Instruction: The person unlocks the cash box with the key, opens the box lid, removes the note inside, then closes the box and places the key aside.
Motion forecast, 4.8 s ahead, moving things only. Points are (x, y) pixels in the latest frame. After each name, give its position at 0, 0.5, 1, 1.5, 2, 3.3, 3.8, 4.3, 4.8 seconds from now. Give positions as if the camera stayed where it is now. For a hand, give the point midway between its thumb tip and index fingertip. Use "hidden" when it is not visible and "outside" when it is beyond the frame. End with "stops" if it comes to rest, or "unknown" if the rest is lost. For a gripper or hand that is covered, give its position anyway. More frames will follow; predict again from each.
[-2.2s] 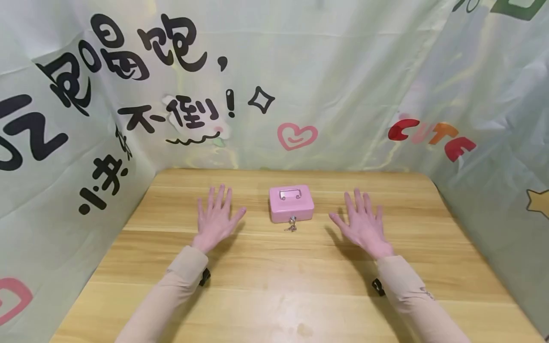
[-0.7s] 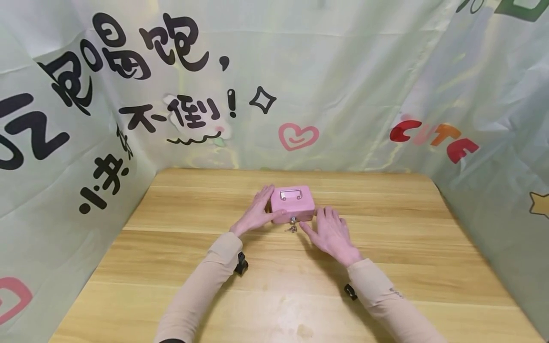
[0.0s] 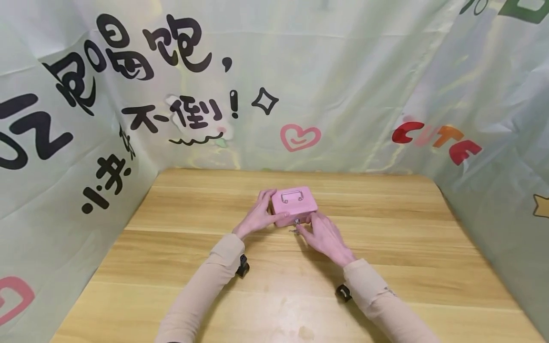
small silver keys: (297, 226) (296, 226) (296, 225) (296, 227) (297, 228) (289, 236) stops
left hand: (286, 202) (286, 202) (286, 203) (286, 202) (286, 202) (283, 203) (279, 205) (276, 211) (274, 209)
right hand: (307, 226) (304, 233) (304, 234) (304, 233) (306, 232) (316, 213) stops

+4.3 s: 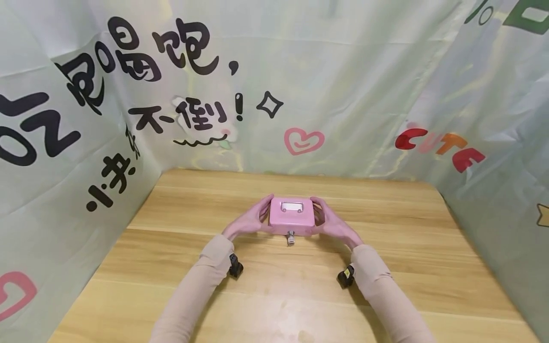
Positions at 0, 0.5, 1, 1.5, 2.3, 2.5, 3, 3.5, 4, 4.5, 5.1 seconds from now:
left hand: (278, 213) (276, 212) (276, 199) (282, 214) (280, 216) (281, 216) (281, 216) (277, 218) stops
right hand: (314, 216) (316, 214) (318, 203) (314, 205) (308, 208) (303, 209) (291, 216) (289, 220) (289, 219) (289, 216) (297, 214)

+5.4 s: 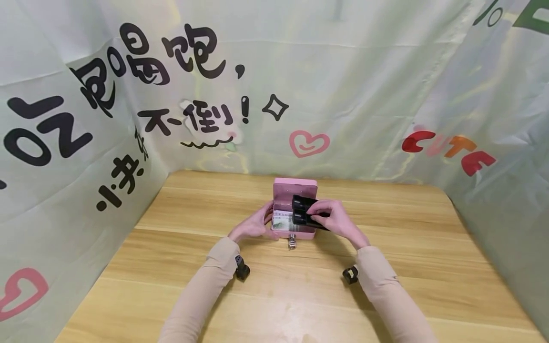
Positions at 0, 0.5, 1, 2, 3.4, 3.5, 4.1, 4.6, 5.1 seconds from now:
black coin tray: (311, 212) (332, 215) (342, 218) stops
right hand: (315, 217) (336, 219) (345, 222) (344, 222) (331, 214) (328, 214) (301, 217) (292, 219) (290, 220)

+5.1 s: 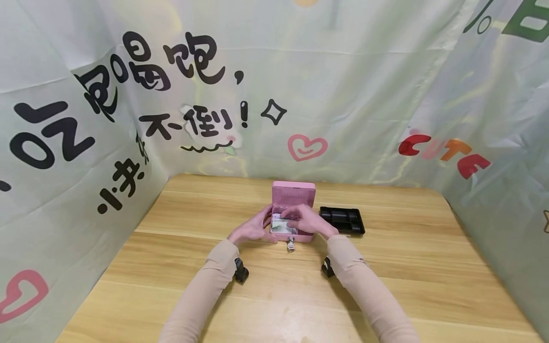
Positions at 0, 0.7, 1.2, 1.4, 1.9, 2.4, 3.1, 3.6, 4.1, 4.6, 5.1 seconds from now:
folded green banknote: (284, 225) (284, 225) (283, 225) (284, 224) (284, 222) (290, 215) (316, 229) (331, 246) (333, 251) stops
right hand: (289, 223) (289, 222) (289, 219) (290, 219) (291, 216) (300, 210) (329, 227) (344, 241) (345, 245) stops

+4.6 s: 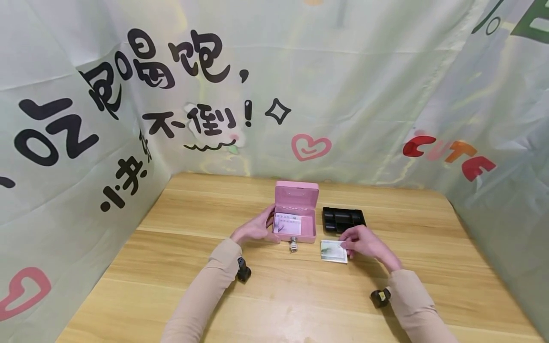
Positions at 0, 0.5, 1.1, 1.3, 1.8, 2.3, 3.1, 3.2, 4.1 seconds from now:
right hand: (346, 247) (346, 248) (346, 248) (346, 248) (347, 239) (332, 223) (303, 212) (300, 213) (297, 220)

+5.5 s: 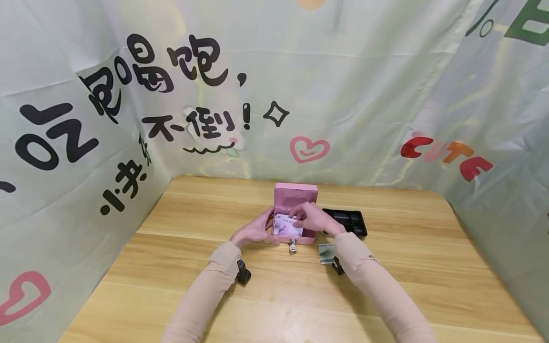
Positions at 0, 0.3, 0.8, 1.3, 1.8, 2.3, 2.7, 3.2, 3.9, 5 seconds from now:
folded purple banknote: (287, 226) (288, 225) (294, 218) (302, 217) (317, 223) (335, 229) (351, 231) (364, 236) (367, 244) (362, 254)
right hand: (296, 223) (298, 221) (305, 214) (312, 213) (329, 218) (344, 223) (364, 227) (379, 231) (380, 238) (373, 247)

